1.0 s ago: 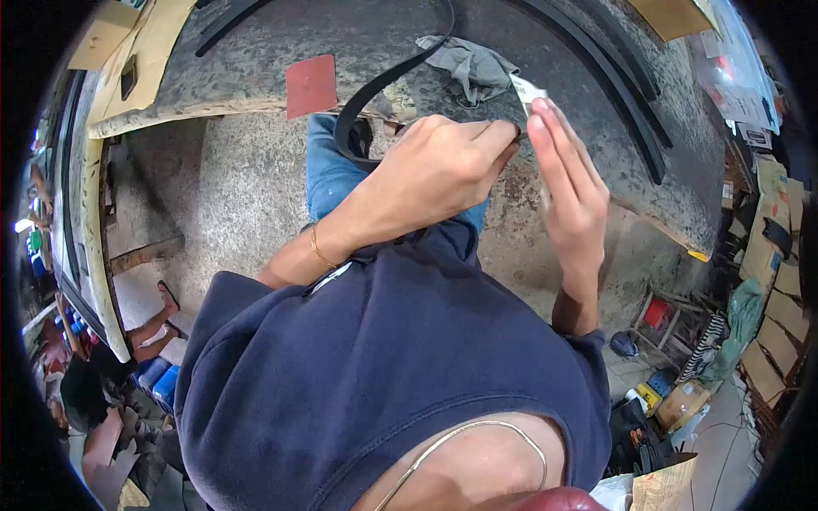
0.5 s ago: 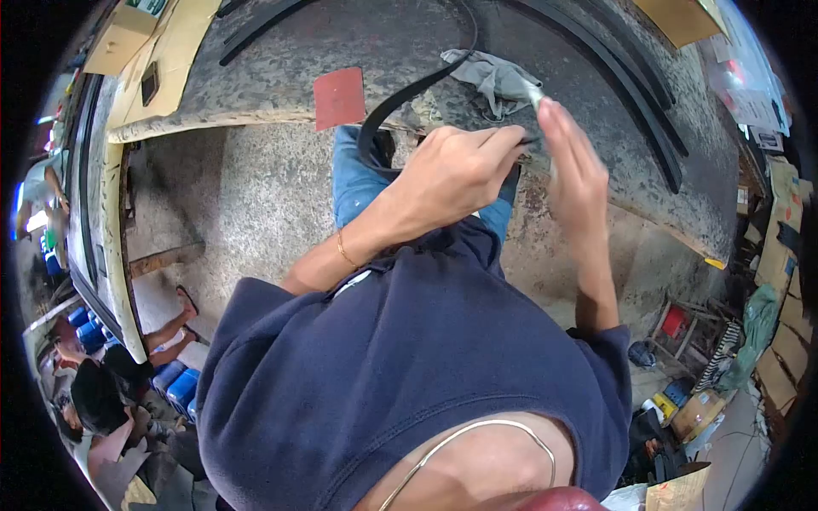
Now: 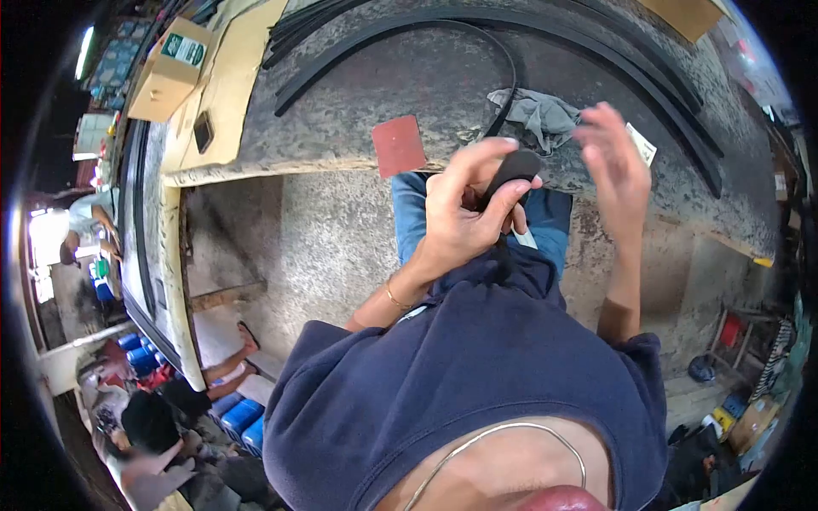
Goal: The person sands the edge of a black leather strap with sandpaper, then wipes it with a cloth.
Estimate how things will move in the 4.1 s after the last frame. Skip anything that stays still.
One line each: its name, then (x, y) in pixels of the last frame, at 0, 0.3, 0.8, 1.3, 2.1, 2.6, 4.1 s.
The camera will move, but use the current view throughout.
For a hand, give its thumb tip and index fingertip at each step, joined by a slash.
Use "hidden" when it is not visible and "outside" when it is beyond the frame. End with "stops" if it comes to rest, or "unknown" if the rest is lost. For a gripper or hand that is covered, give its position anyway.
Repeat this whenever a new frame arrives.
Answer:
black leather strap: (506, 107) (509, 103) (511, 103) (511, 101) (496, 107) (492, 103) (502, 51)
white-backed sandpaper piece: (642, 144) (642, 144) (642, 144) (642, 144) (642, 144) (646, 138) (523, 76)
left hand: (521, 187)/(509, 140) (513, 175)/(475, 152) (507, 176)/(501, 136) (502, 178)/(494, 136) (480, 175)/(481, 159) (466, 169)/(463, 156) (502, 125)/(509, 116)
right hand: (580, 150)/(594, 107) (512, 178)/(525, 138) (502, 184)/(514, 139) (499, 183)/(509, 141) (614, 168)/(641, 156) (631, 145)/(649, 139) (552, 154)/(530, 102)

